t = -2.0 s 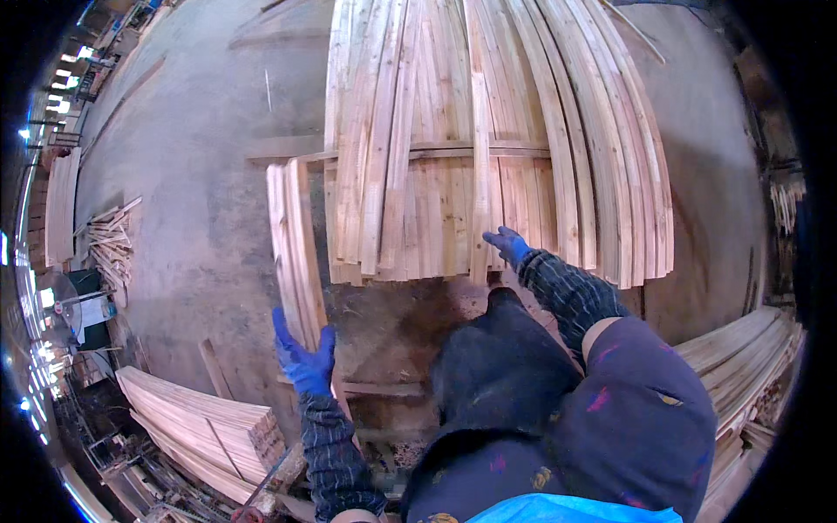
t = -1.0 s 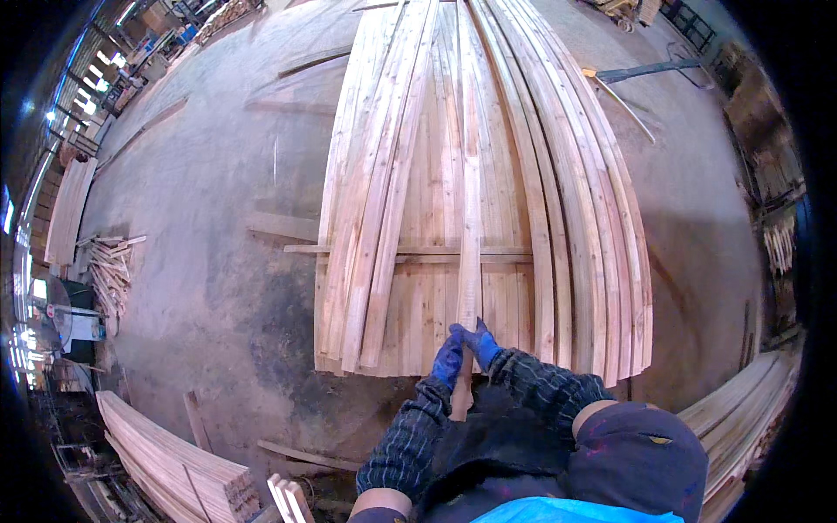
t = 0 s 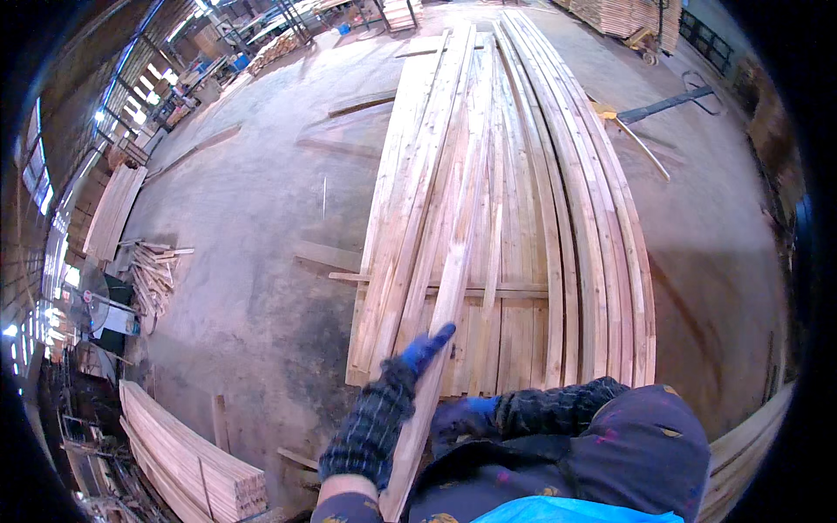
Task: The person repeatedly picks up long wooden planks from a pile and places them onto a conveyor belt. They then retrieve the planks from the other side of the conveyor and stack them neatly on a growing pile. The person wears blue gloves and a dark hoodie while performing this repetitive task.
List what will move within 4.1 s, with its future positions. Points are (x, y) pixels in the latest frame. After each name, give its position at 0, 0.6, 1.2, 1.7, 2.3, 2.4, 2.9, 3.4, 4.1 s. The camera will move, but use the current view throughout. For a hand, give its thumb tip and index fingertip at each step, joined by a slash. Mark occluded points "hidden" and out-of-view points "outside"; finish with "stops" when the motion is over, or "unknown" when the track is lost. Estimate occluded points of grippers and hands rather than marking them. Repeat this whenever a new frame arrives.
bundle of long wooden planks: (455, 268) (404, 375) (345, 443) (309, 486) (330, 458) (315, 482) (317, 482) (313, 502) (299, 479)
left hand: (457, 329)/(454, 338) (374, 505)/(345, 494) (342, 517)/(304, 506) outside (344, 481)/(319, 467) (340, 496)/(315, 482) outside (340, 507)/(311, 495) (339, 488)/(300, 468)
right hand: (444, 422)/(434, 422) (451, 238)/(430, 257) (402, 263)/(368, 281) (344, 317)/(317, 333) (346, 426)/(343, 438) (344, 443)/(344, 441) (359, 434)/(323, 425) (342, 460)/(303, 458) (339, 466)/(308, 446)

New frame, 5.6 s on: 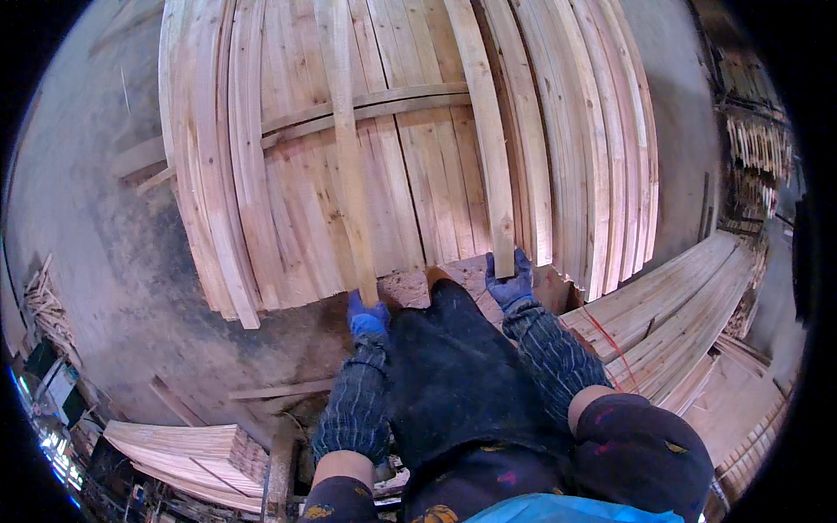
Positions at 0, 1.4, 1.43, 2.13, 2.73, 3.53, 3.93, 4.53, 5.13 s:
bundle of long wooden planks: (487, 118) (439, 91) (427, 92) (188, 163) (318, 450) (288, 490) (274, 454) (297, 471) (305, 486)
long yellowish wooden plank: (347, 131) (331, 84) stops
left hand: (382, 299)/(361, 289) (494, 288)/(471, 257) (484, 304)/(464, 269) (359, 480)/(306, 454) (362, 511)/(320, 511) (355, 521)/outside (295, 474)/(260, 466) (350, 504)/(319, 502) (320, 488)/(291, 486)
right hand: (520, 250)/(512, 248) (525, 178)/(481, 186) (523, 154)/(468, 166) (300, 388)/(277, 396) (215, 183)/(202, 217) (165, 386)/(164, 380) (236, 421)/(240, 422) (197, 370)/(194, 377) (274, 475)/(259, 459)

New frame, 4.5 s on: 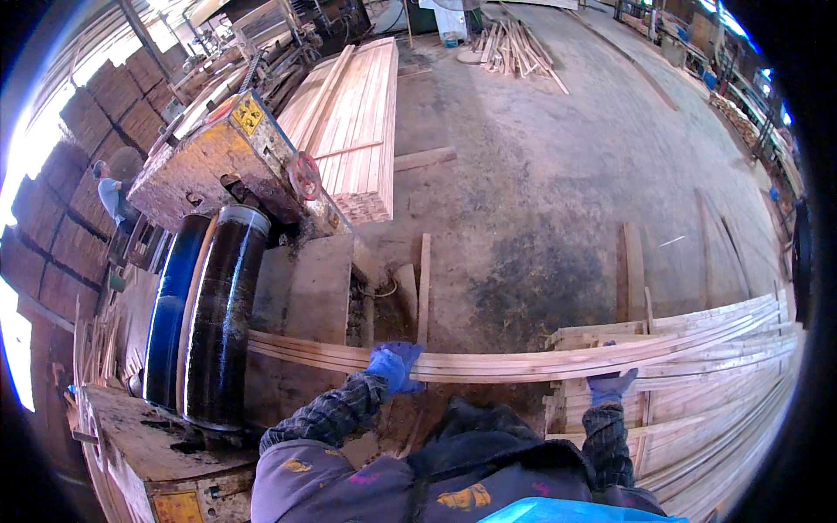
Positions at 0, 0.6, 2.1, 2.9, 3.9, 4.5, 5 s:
bundle of long wooden planks: (510, 367) (470, 354) (592, 344) hidden hidden hidden hidden
long yellowish wooden plank: (666, 431) (666, 431) (666, 431) (627, 441) (640, 470) (650, 454) (650, 454)
bundle of long wooden planks: hidden hidden (652, 483) (622, 492) (627, 493) (623, 500) (617, 497)
left hand: (423, 386)/(424, 346) (464, 370)/(469, 336) (608, 387)/(632, 360) (536, 459)/(538, 451) (583, 494)/(576, 495) (589, 501)/(590, 494) (560, 511)/(552, 506)
right hand: (638, 367)/(617, 343) (557, 370)/(558, 355) (554, 482)/(560, 489) (552, 520)/(547, 513) outside/(546, 519) outside (537, 522)/(537, 521)

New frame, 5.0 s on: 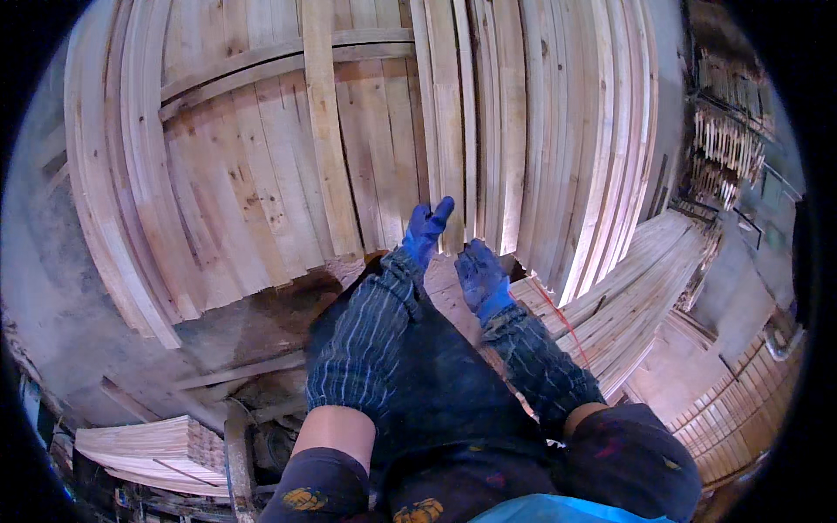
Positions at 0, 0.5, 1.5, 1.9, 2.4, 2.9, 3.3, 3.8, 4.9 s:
bundle of long wooden planks: (447, 85) (450, 68) hidden outside hidden hidden hidden hidden (219, 425)
left hand: (453, 209)/(439, 208) (469, 234)/(460, 224) (390, 357)/(438, 330) outside/(434, 443) outside/(422, 479) outside/(446, 496) outside/(267, 518) outside/(160, 500) outside
right hand: (467, 256)/(467, 248) (484, 242)/(465, 238) (417, 395)/(402, 322) (545, 454)/(520, 400) outside outside/(593, 459) unknown

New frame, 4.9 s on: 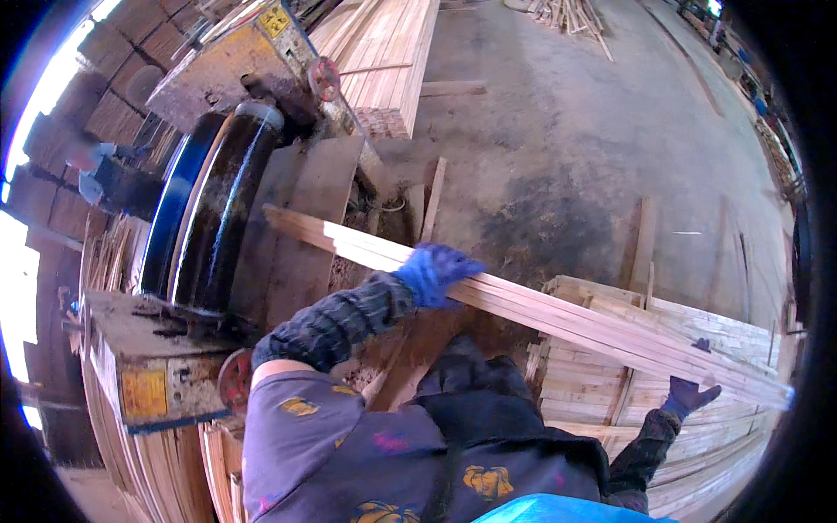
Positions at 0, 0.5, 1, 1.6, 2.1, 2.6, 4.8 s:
bundle of long wooden planks: (543, 314) (541, 283) (597, 299) (589, 298) (604, 284) (633, 274) hidden
bundle of long wooden planks: hidden hidden hidden hidden (605, 502) (605, 502) (660, 418)
left hand: (458, 303)/(482, 268) (381, 259)/(389, 231) (498, 294)/(517, 259) (497, 301)/(526, 260) (555, 289)/(587, 252) (626, 287)/(646, 255) (536, 366)/(521, 359)
right hand: (717, 391)/(705, 346) (642, 322)/(627, 292) (620, 311)/(607, 292) (584, 293)/(577, 283) (564, 380)/(559, 371) (487, 481)/(486, 465) (584, 399)/(581, 384)

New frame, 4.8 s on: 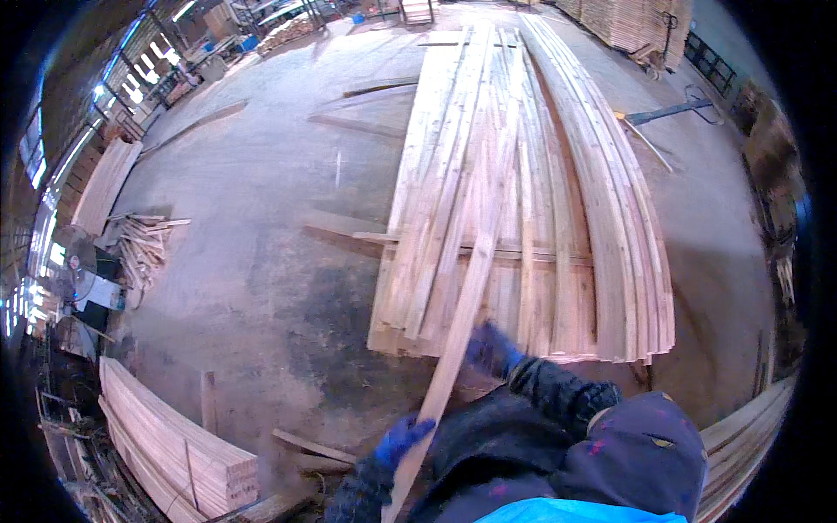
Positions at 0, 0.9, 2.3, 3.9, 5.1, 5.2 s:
bundle of long wooden planks: (481, 255) (435, 383) (362, 443) (365, 462) (333, 450) (335, 439)
left hand: (433, 422)/(432, 427) (425, 476)/(386, 462) (381, 450)/(341, 433) outside/(351, 511) (349, 455)/(305, 429) (346, 446)/(301, 421)
right hand: (480, 327)/(464, 336) (484, 237)/(458, 248) (372, 368)/(361, 387) (394, 314)/(377, 327) (440, 373)/(436, 374) (461, 364)/(457, 365)

